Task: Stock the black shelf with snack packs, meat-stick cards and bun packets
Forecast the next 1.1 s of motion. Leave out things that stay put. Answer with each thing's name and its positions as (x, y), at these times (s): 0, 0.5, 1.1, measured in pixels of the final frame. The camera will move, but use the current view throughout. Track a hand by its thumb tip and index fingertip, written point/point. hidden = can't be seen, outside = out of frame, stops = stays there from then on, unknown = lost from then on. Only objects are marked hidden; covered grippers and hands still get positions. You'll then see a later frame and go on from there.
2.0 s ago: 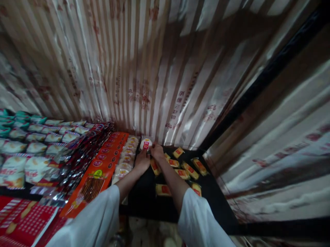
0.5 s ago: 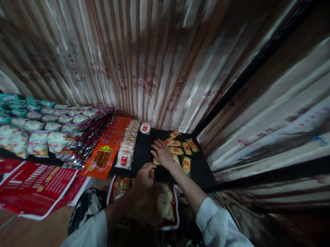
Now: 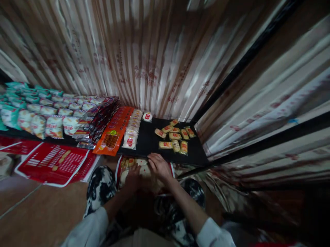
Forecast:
white bun packet with red label: hidden (145, 172) (143, 164)
left hand: (139, 176)/(142, 167) (141, 183)/(143, 172) (139, 169)/(141, 166)
right hand: (151, 160)/(147, 156) (151, 172)/(148, 164) (151, 161)/(150, 158)

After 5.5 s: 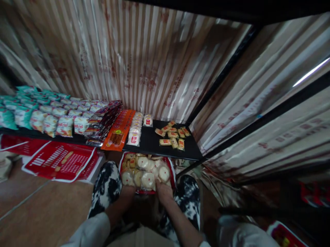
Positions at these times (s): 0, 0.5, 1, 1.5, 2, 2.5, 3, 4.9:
white bun packet with red label: hidden hidden hidden hidden hidden (147, 171) (139, 176) (149, 124)
right hand: (161, 188)/(156, 182) (157, 197)/(154, 185) (155, 193)/(154, 186) (156, 193)/(155, 187) (157, 192)/(157, 189) (152, 170)/(151, 169) (146, 180)/(146, 174) (153, 124)/(154, 124)

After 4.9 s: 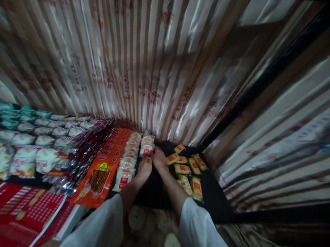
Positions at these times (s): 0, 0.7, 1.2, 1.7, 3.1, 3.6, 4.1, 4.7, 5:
white bun packet with red label: hidden hidden (134, 215) (135, 218) (137, 210) (143, 191) (148, 163) (146, 156) (146, 156)
right hand: (153, 152)/(153, 151) (143, 219)/(138, 214) (140, 225)/(140, 208) (137, 223)/(137, 211) (139, 236)/(140, 227) (149, 206)/(151, 198) (151, 168)/(150, 166) (150, 160)/(152, 154) (151, 159)/(153, 154)

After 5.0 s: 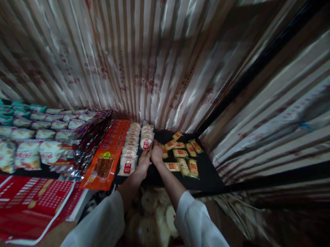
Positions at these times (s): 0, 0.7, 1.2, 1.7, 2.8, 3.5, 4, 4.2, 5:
white bun packet with red label: hidden hidden hidden hidden (140, 216) (146, 200) (148, 159) (145, 153) (145, 150)
left hand: (149, 153)/(148, 148) (152, 209)/(157, 204) (137, 234)/(140, 221) (142, 246)/(145, 229) (138, 227)/(139, 216) (150, 215)/(150, 210) (150, 180)/(148, 172) (151, 169)/(149, 159) (149, 162)/(149, 154)
right hand: (151, 146)/(153, 141) (163, 190)/(159, 183) (154, 241)/(150, 225) (153, 243)/(150, 229) (148, 228)/(147, 213) (154, 212)/(150, 210) (156, 159)/(153, 156) (152, 152)/(150, 150) (151, 150)/(153, 144)

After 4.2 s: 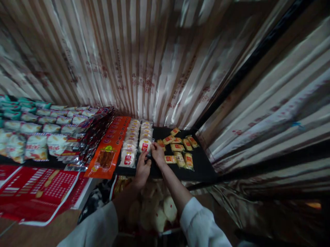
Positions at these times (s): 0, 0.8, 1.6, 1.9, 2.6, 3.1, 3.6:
white bun packet with red label: hidden hidden (147, 189) (146, 190) (138, 189) (141, 199) (147, 166)
left hand: (150, 161)/(148, 152) (148, 155)/(149, 147) (146, 206)/(148, 194) (146, 203)/(148, 194) (132, 192)/(136, 184) (138, 196)/(142, 174) (143, 185)/(149, 175)
right hand: (151, 146)/(149, 144) (150, 144)/(153, 139) (156, 193)/(153, 183) (151, 189)/(147, 185) (149, 191)/(150, 180) (143, 200)/(138, 190) (152, 169)/(153, 165)

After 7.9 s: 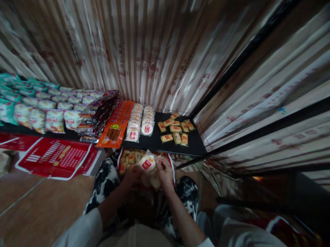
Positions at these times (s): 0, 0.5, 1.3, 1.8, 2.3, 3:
white bun packet with red label: (147, 163) (143, 160) (148, 135) stops
right hand: (157, 161)/(155, 160) (150, 164)/(152, 159) (152, 137)/(152, 135) (151, 135)/(154, 131) (151, 135)/(153, 131) (147, 176)/(143, 173)

